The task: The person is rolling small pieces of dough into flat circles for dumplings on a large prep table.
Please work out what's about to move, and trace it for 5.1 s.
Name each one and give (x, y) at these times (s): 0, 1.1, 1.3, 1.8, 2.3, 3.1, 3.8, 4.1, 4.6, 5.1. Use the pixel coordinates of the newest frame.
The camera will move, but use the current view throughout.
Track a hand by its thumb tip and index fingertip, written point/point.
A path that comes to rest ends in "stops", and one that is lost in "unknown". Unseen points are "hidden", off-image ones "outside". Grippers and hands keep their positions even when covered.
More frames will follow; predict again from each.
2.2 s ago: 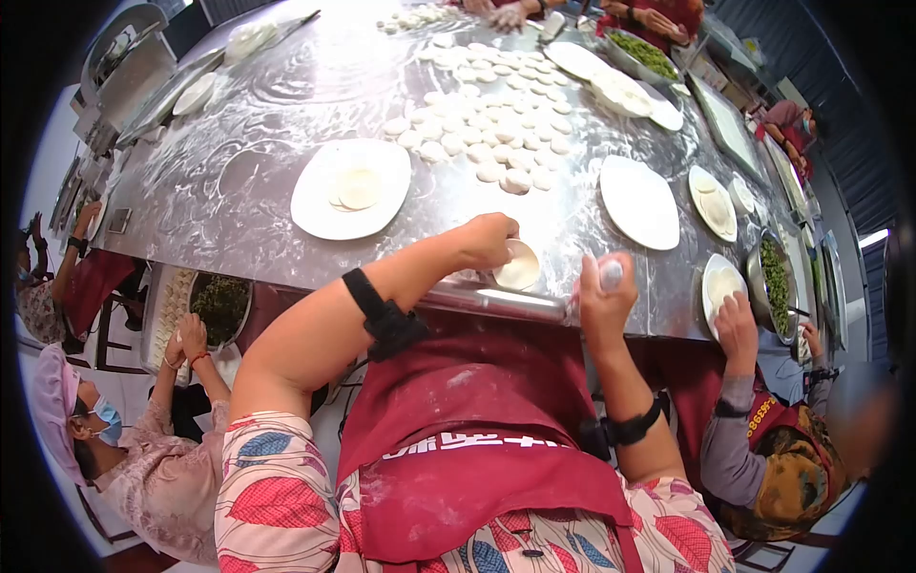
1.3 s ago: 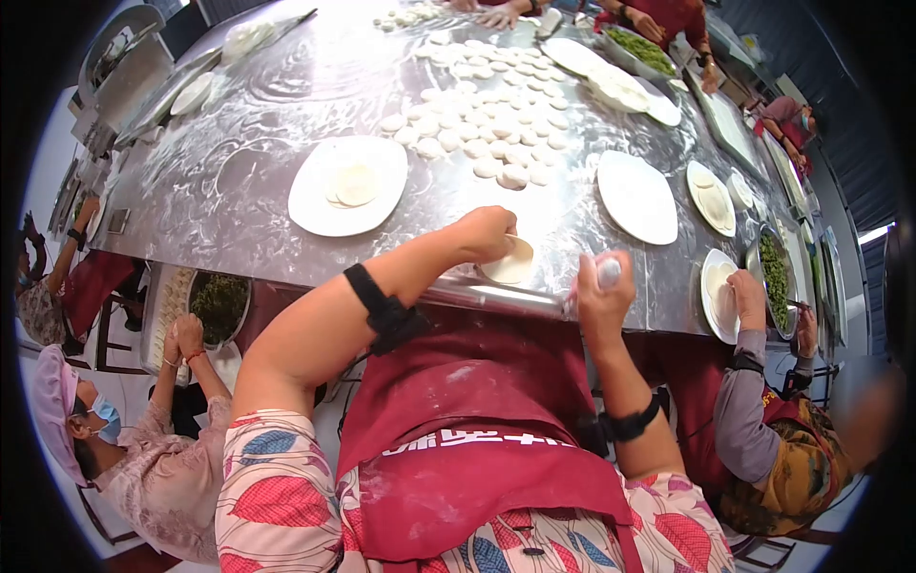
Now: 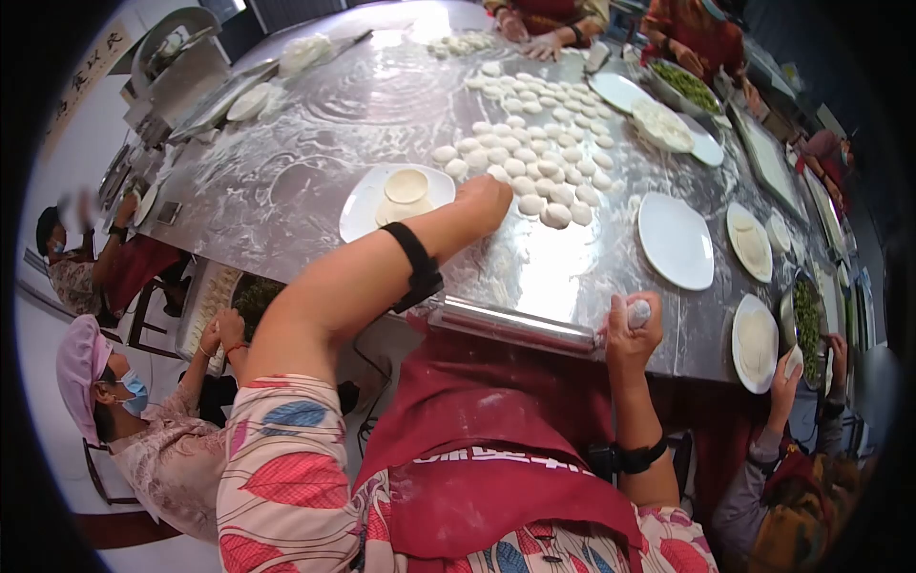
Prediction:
steel rolling pin with handle: (515, 325) (535, 295) (529, 327) (528, 317) (527, 294) (524, 325) (530, 307) (530, 299) (526, 291) (511, 326)
white dough piece 2: (497, 178) (559, 277) (545, 292) (542, 292) (545, 278) (536, 288) (546, 282) (545, 279) (543, 273) (488, 252)
left hand: (491, 210)/(493, 205) (555, 271)/(550, 265) (542, 282)/(537, 276) (539, 282)/(535, 279) (533, 274)/(533, 270) (527, 281)/(523, 279) (538, 275)/(535, 272) (536, 279)/(533, 274) (532, 269)/(531, 267) (482, 241)/(484, 230)
right hand: (615, 296)/(626, 303) (601, 234)/(614, 235) (610, 292)/(620, 285) (612, 273)/(624, 273) (605, 235)/(618, 237) (612, 284)/(621, 290) (607, 260)/(620, 264) (607, 244)/(620, 251) (602, 232)/(616, 233) (614, 297)/(625, 305)

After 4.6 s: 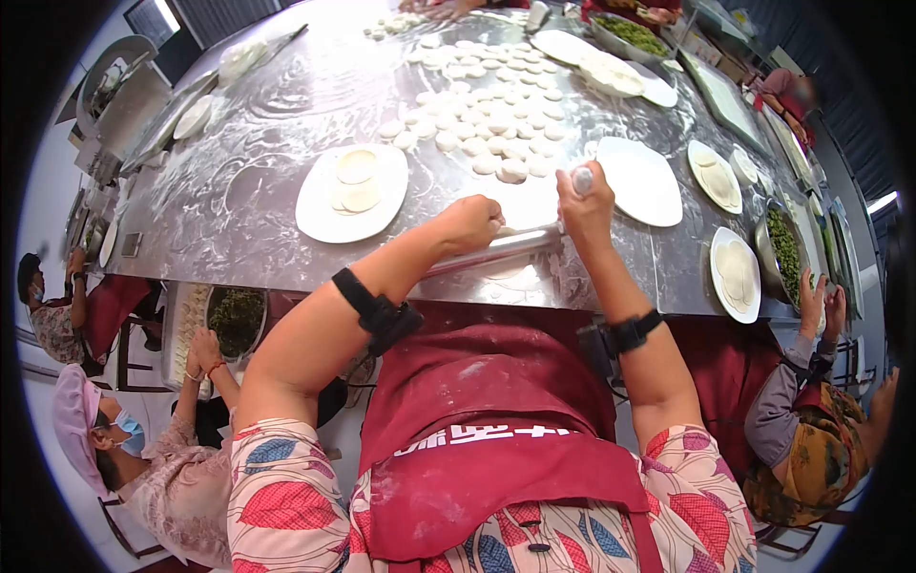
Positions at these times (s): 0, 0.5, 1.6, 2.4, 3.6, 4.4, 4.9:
steel rolling pin with handle: (492, 249) (482, 286) (490, 283) (496, 288) (496, 254) (494, 264) (497, 254)
white dough piece 2: (507, 229) (448, 216) (354, 184) stops
white dough piece 3: hidden hidden (494, 218) (507, 264) (510, 229) (509, 236) (513, 229)
white dough piece 4: hidden hidden (455, 182) (453, 205) stops
left hand: (495, 226)/(494, 225) (439, 205)/(440, 195) (476, 197)/(471, 179) (501, 256)/(500, 245) (501, 234)/(498, 228) (496, 237)/(498, 232) (506, 230)/(500, 228)
right hand: (561, 179)/(575, 178) (583, 240)/(596, 246) (582, 238)/(594, 244) (580, 241)/(594, 247) (563, 185)/(574, 191) (567, 194)/(580, 199) (563, 183)/(575, 188)

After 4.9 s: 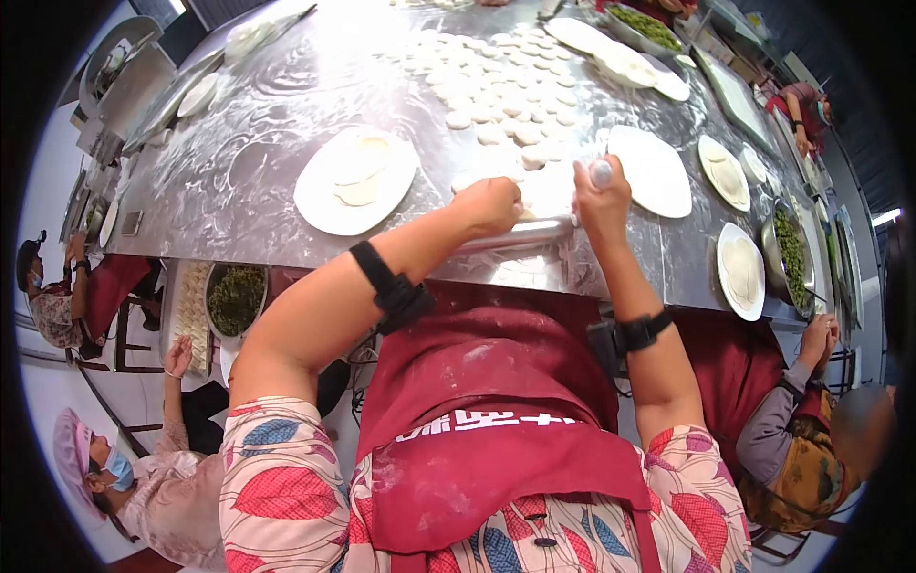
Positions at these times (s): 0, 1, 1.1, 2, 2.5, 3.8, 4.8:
steel rolling pin with handle: (507, 235) (505, 233) (509, 250) (503, 231) (488, 266) (506, 245) (508, 247)
white dough piece 3: (524, 211) (531, 210) (526, 229) (527, 206) (381, 180) (361, 177) (361, 177)
white dough piece 4: (462, 183) (462, 183) (462, 183) (462, 183) (462, 183) (521, 222) (518, 224)
left hand: (516, 211)/(510, 209) (527, 216)/(523, 211) (519, 226)/(518, 221) (520, 211)/(512, 210) (381, 161)/(378, 151) (516, 220)/(519, 217) (505, 220)/(503, 220)
right hand: (577, 166)/(588, 172) (576, 165)/(590, 170) (585, 193)/(598, 200) (577, 162)/(587, 162) (592, 218)/(605, 228) (582, 181)/(595, 188) (584, 186)/(598, 194)

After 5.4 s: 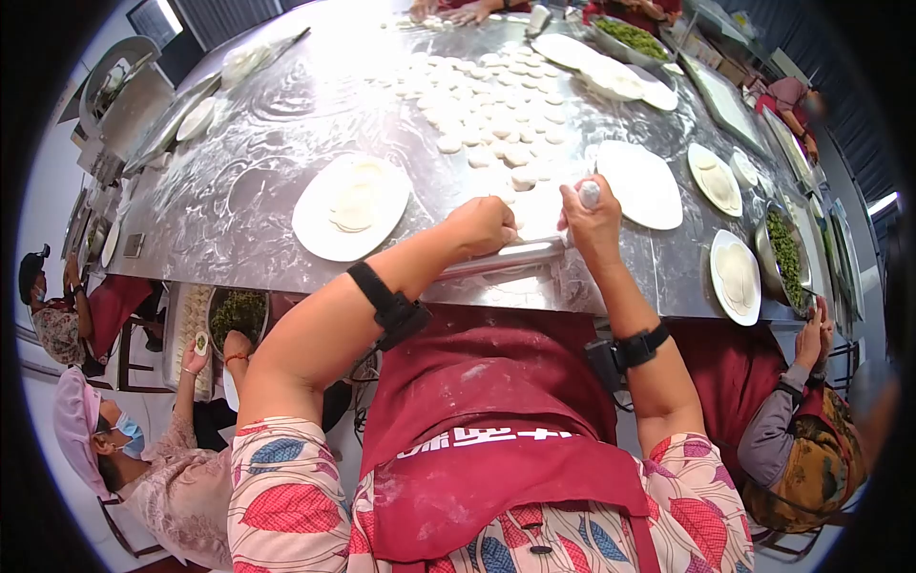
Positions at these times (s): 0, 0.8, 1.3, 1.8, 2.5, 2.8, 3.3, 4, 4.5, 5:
steel rolling pin with handle: (501, 256) (498, 256) (499, 257) (500, 259) (499, 296) (490, 263) (481, 288) (495, 289) (497, 289) (499, 279)
white dough piece 4: (520, 233) (525, 232) (530, 230) (534, 232) (509, 258) (519, 235) (371, 208) (341, 210) stops
white dough piece 5: (481, 211) (481, 211) (481, 211) (481, 211) (481, 211) (481, 211) (481, 211) (489, 207) (492, 252) (497, 250)
left hand: (509, 241)/(507, 234) (517, 236)/(511, 234) (517, 235)/(511, 235) (519, 239)/(514, 237) (509, 247)/(506, 243) (510, 240)/(502, 239) (369, 197)/(373, 194) (495, 213)/(476, 195) (495, 234)/(494, 227) (494, 241)/(494, 235)
right hand: (566, 195)/(579, 201) (563, 188)/(575, 190) (567, 188)/(578, 190) (566, 191)/(581, 194) (579, 247)/(594, 253) (569, 195)/(579, 189) (581, 239)/(594, 247) (581, 243)/(595, 250) (580, 240)/(594, 245) (577, 222)/(591, 228)

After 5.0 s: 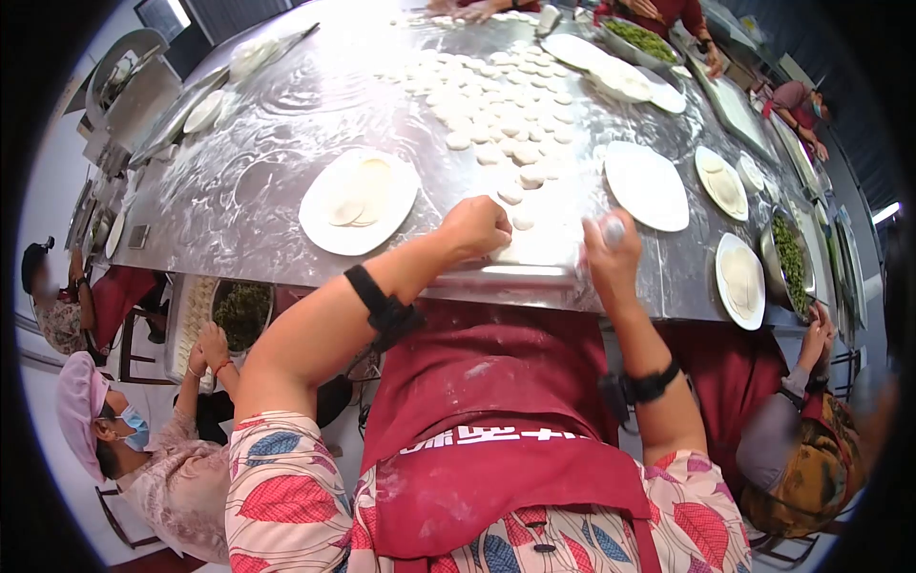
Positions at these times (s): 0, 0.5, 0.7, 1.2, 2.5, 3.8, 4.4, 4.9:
steel rolling pin with handle: (507, 276) (505, 288) (506, 260) (505, 256) (509, 257) (507, 285) (492, 284) (498, 281)
white dough piece 5: (505, 248) (510, 255) (522, 236) (528, 230) (531, 234) (519, 256) (476, 240) (372, 183)
left hand: (502, 239)/(502, 233) (510, 237)/(509, 234) (508, 236)/(508, 232) (516, 234)/(513, 230) (522, 234)/(517, 229) (513, 244)/(512, 239) (470, 228)/(472, 218) (498, 198)/(504, 188)
right hand: (585, 221)/(599, 228) (587, 240)/(600, 245) (576, 193)/(589, 198) (574, 192)/(586, 200) (576, 193)/(589, 198) (588, 240)/(600, 244) stops

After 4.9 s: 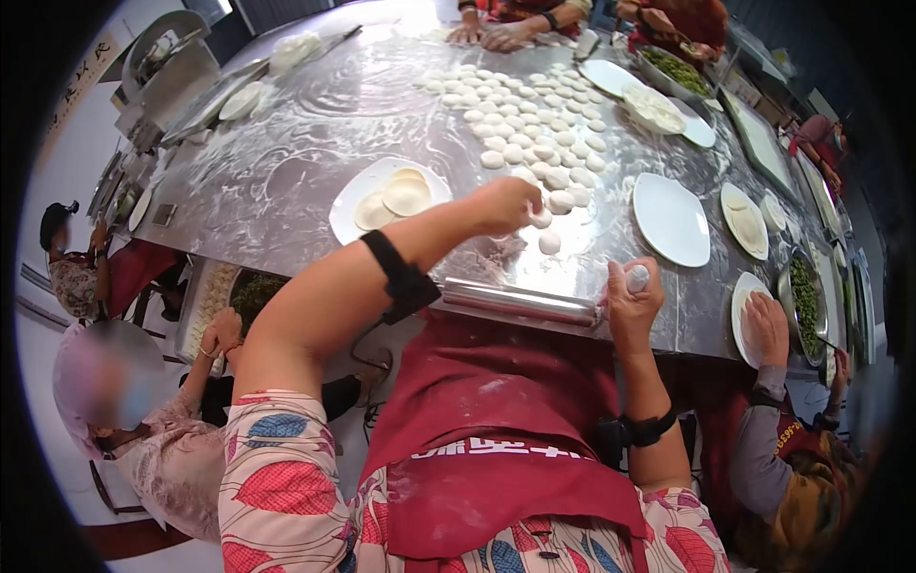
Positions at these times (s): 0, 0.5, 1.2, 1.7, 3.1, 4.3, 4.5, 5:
steel rolling pin with handle: (520, 302) (528, 310) (528, 305) (525, 304) (530, 273) (525, 302) (529, 282) (522, 283)
white dough piece 6: (550, 242) (540, 264) (538, 276) (541, 282) (552, 249) (540, 273) (558, 256) (546, 251)
left hand: (527, 221)/(534, 211) (542, 265)/(545, 250) (532, 262)/(529, 259) (534, 269)/(534, 264) (540, 257)/(533, 254) (528, 267)/(531, 262) (542, 260)/(540, 258) (533, 264)/(531, 260)
right hand: (612, 265)/(624, 273) (610, 272)/(623, 281) (611, 262)/(622, 268) (609, 258)/(620, 266) (599, 212)/(612, 216) (610, 253)/(621, 260) (604, 218)/(615, 226) (608, 227)/(618, 233)

